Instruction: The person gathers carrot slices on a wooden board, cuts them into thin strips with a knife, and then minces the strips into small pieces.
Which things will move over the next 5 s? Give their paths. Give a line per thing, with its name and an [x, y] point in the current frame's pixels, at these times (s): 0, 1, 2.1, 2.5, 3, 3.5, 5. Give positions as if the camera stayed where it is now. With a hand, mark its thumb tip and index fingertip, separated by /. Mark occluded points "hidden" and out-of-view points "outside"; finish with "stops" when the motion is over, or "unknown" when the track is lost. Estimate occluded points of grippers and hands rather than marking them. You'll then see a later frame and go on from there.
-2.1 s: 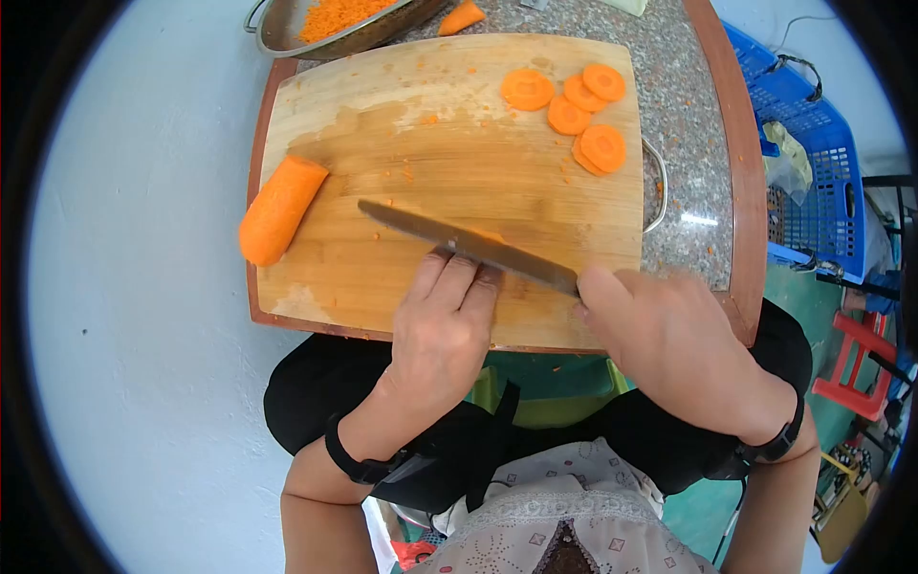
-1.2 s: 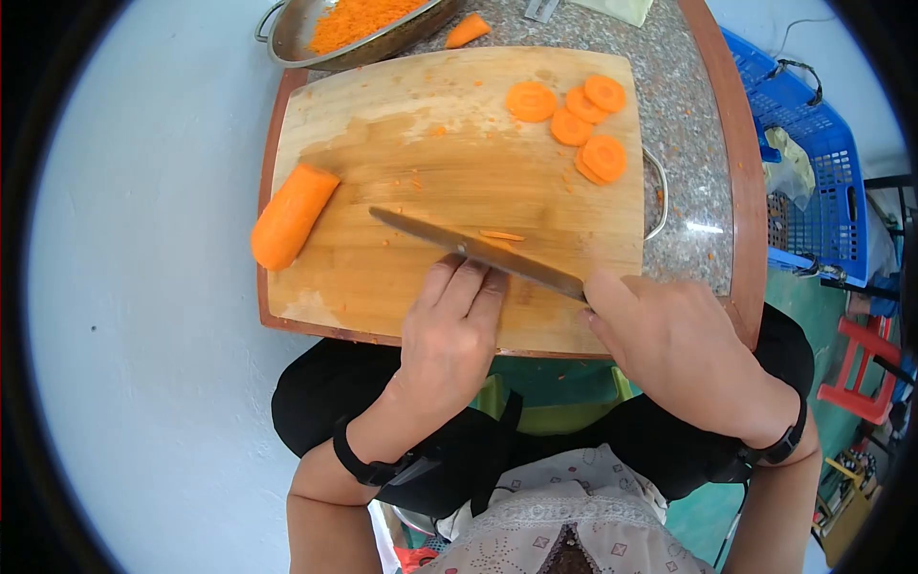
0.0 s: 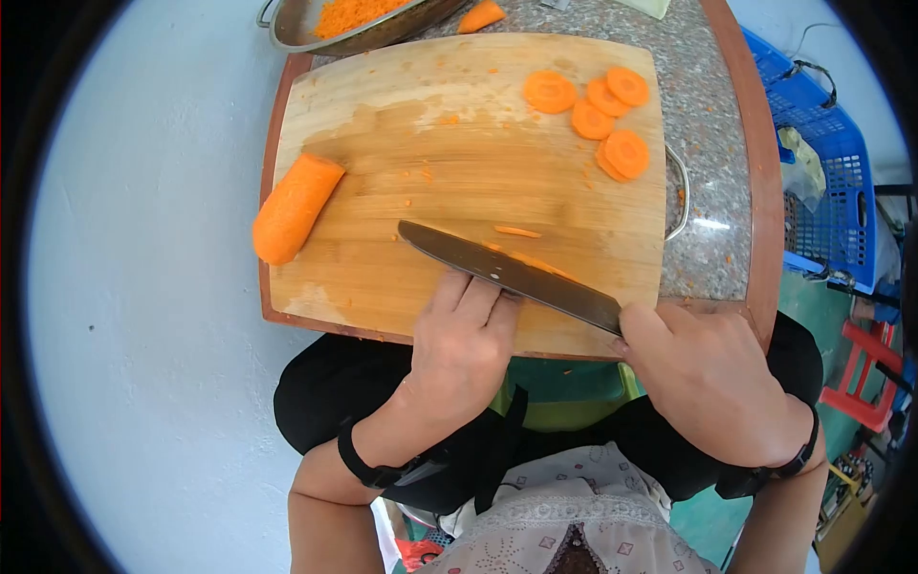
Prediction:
kitchen knife with dark handle: [531, 283] [517, 287] [537, 293] [486, 267] [518, 292] [511, 225] [518, 301]
bunch of thin carrot strips: [528, 261] [530, 226] stops
left hand: [499, 317]/[510, 283] [493, 328]/[506, 292] [492, 325]/[503, 291] [493, 329]/[505, 285] [493, 333]/[504, 295] [493, 342]/[509, 290] [489, 342]/[498, 307]
right hand: [649, 354]/[649, 337] [631, 356]/[634, 343] [651, 361]/[654, 350] [586, 339]/[604, 320] [633, 363]/[639, 354] [591, 314]/[609, 290] [628, 367]/[637, 356]

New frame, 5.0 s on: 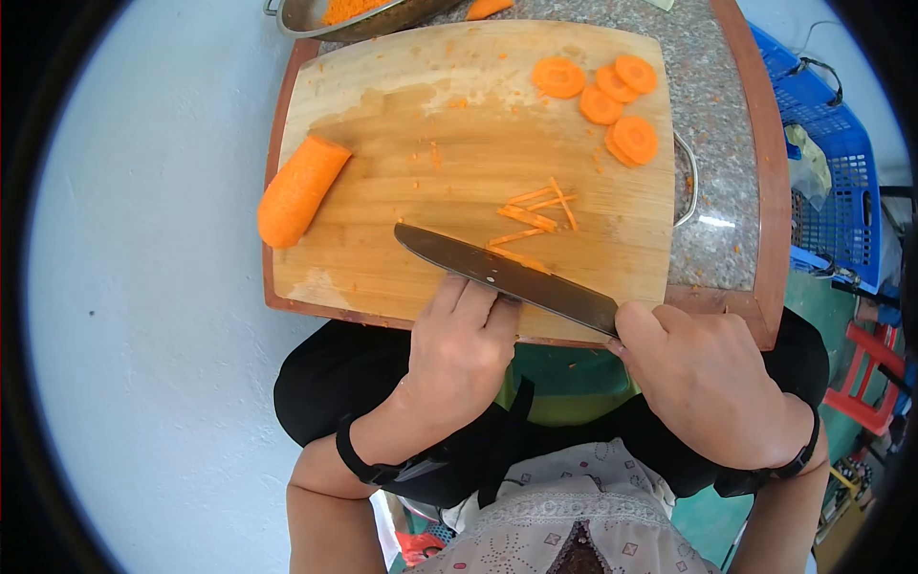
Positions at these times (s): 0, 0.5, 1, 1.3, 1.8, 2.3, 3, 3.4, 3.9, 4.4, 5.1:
kitchen knife with dark handle: [526, 284] [512, 206] [515, 286] [481, 276] [515, 279] [535, 292] [492, 268] [513, 283] [515, 275] [551, 188] [553, 287]
left hand: [496, 328]/[506, 291] [496, 318]/[508, 269] [497, 329]/[509, 292] [495, 328]/[507, 289] [493, 316]/[509, 273] [495, 335]/[501, 301] [496, 329]/[504, 283] [495, 322]/[502, 282] [496, 323]/[508, 276] [493, 243]/[503, 223] [497, 233]/[495, 210]
right hand: [638, 353]/[648, 342] [590, 291]/[615, 269] [621, 351]/[641, 341] [588, 333]/[606, 320] [620, 338]/[644, 318] [651, 346]/[656, 332] [599, 336]/[619, 314] [619, 348]/[643, 328] [591, 319]/[620, 304] [627, 270]/[659, 247] [670, 306]/[679, 306]

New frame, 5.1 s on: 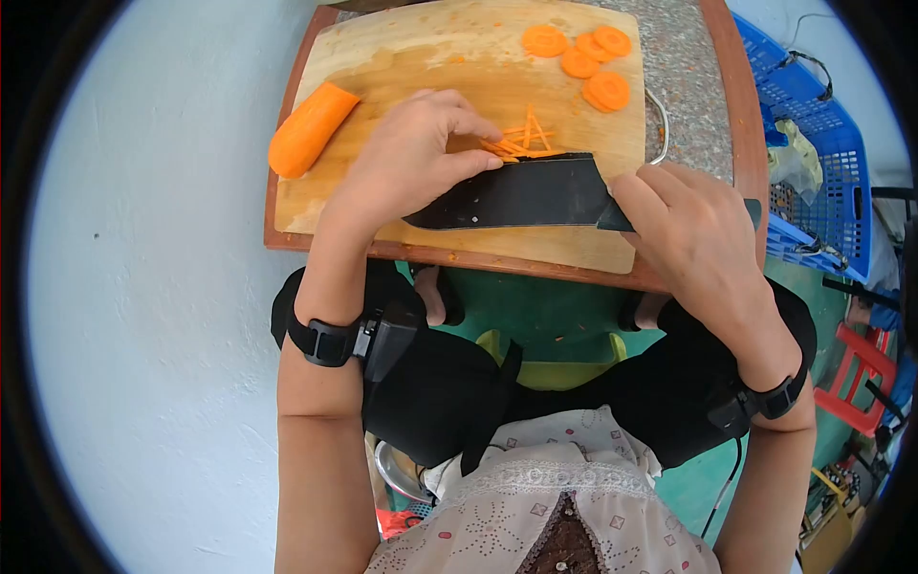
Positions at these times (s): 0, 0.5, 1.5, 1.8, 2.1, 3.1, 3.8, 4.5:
kitchen knife with dark handle: [531, 194] [548, 209] [602, 250] [603, 250] [595, 248] [631, 276] [676, 130] [648, 129]
left hand: [484, 158]/[483, 141] [518, 156]/[519, 142] [509, 122]/[546, 117] [501, 128]/[523, 119] [490, 129]/[490, 120] [521, 150]/[512, 129] [544, 164]/[521, 127] [532, 169]/[521, 138]
right hand: [640, 217]/[647, 209] [641, 234]/[653, 225] [709, 270]/[731, 258] [706, 269]/[729, 258] [696, 266]/[719, 254] [732, 301]/[746, 266] [755, 206]/[779, 193] [719, 199]/[740, 204]

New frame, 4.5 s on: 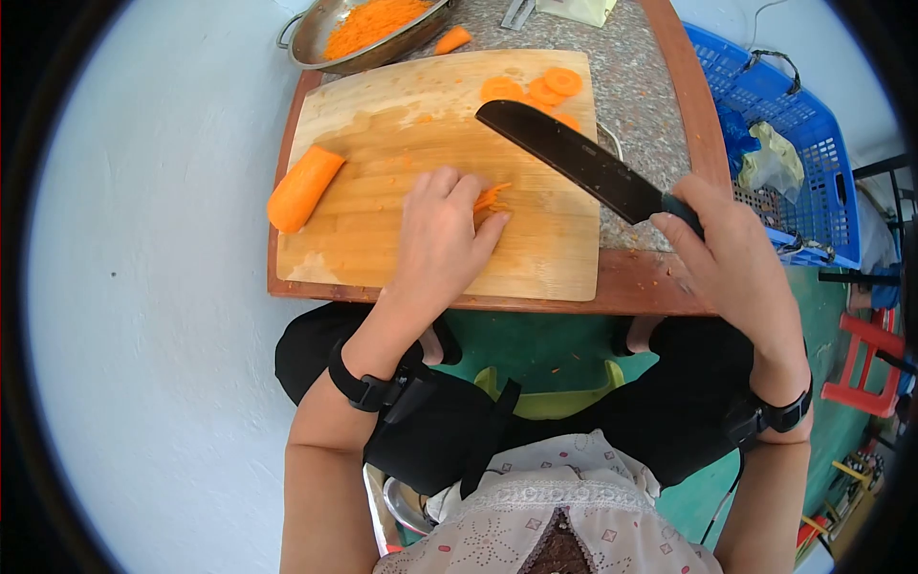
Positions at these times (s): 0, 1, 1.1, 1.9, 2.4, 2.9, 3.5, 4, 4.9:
kitchen knife with dark handle: [588, 165] [516, 200] [513, 201] [512, 197] [509, 204] [496, 196] [481, 175] [488, 162] [479, 159]
right hand: [662, 218]/[686, 219] [594, 291]/[601, 273] [592, 288]/[600, 270] [592, 287]/[603, 268] [587, 296]/[589, 263] [595, 301]/[558, 220] [593, 278]/[532, 195] [576, 246]/[529, 168] [561, 240]/[519, 168]

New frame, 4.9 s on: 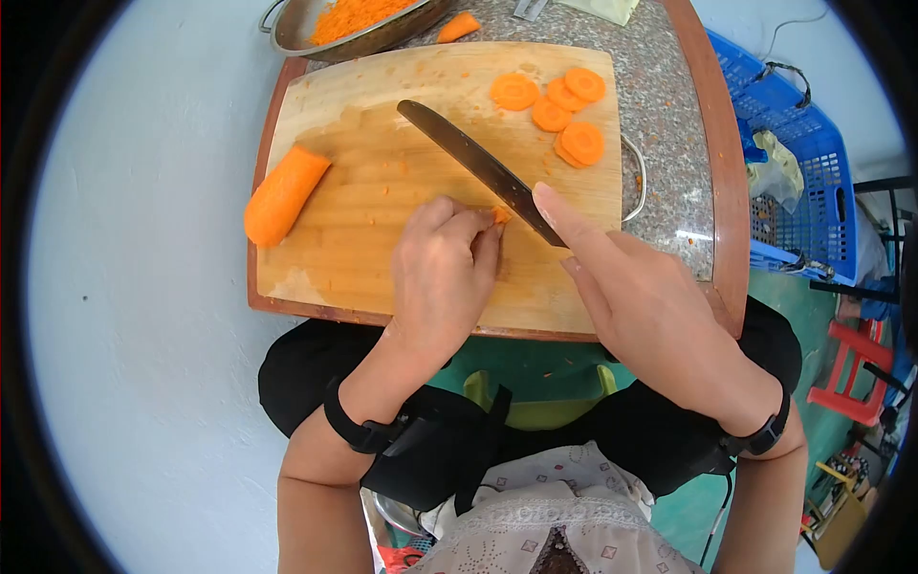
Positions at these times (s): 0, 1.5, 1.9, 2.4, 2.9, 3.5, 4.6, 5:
kitchen knife with dark handle: [496, 178] [470, 204] [485, 187] [472, 198] [487, 188] [475, 192] [479, 199] [456, 211]
bunch of thin carrot strips: [499, 215] [492, 220] [497, 219] [493, 222] [494, 221] [487, 223] [487, 228] [490, 231]
left hand: [490, 232]/[485, 225] [488, 235]/[488, 222] [488, 235]/[486, 224] [486, 235]/[484, 227] [485, 234]/[483, 226] [486, 238]/[487, 229] [484, 248]/[485, 239] [482, 251]/[481, 241]
right hand: [585, 278]/[546, 194] [592, 319]/[533, 243] [578, 282]/[532, 200] [584, 311]/[533, 232] [580, 290]/[541, 207] [566, 287]/[524, 202] [572, 297]/[533, 215] [575, 325]/[519, 246]

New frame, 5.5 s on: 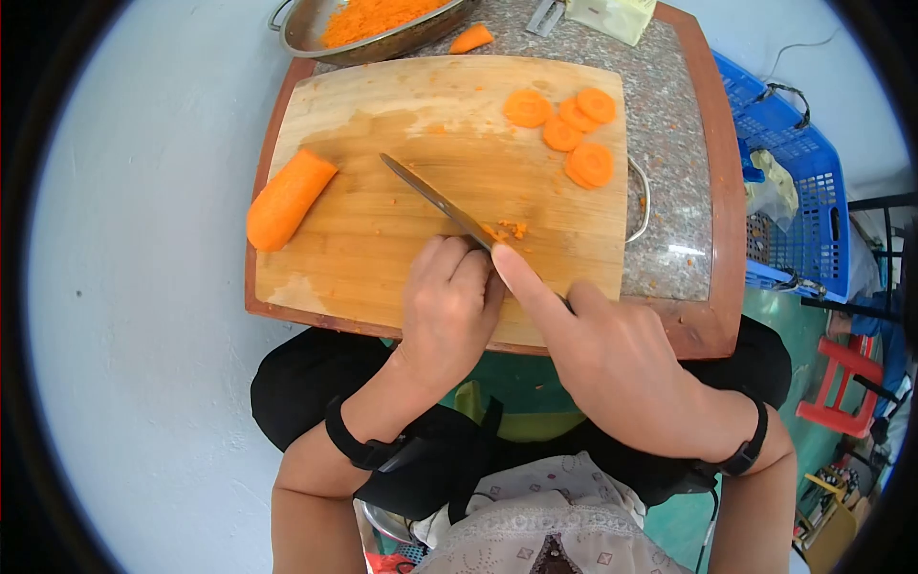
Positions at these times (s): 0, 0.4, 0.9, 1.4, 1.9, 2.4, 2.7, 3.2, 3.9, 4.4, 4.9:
kitchen knife with dark handle: [462, 220] [475, 228] [466, 202] [475, 226] [469, 231] [495, 214] [471, 234] [485, 205] [463, 216] [468, 234] [486, 224]
left hand: [490, 272]/[491, 261] [485, 263]/[482, 261] [484, 266]/[486, 262] [483, 267]/[482, 263] [481, 270]/[481, 264] [477, 267]/[483, 263] [478, 269]/[480, 265] [478, 269]/[480, 265] [482, 272]/[487, 264] [481, 271]/[484, 262] [479, 274]/[462, 251]
right hand: [567, 332]/[511, 250] [582, 345]/[537, 260] [556, 305]/[521, 223] [580, 343]/[544, 268] [588, 361]/[532, 278] [584, 318]/[550, 239] [583, 353]/[540, 281] [572, 307]/[542, 233] [558, 314]/[519, 243] [583, 347]/[544, 278] [591, 345]/[550, 266]

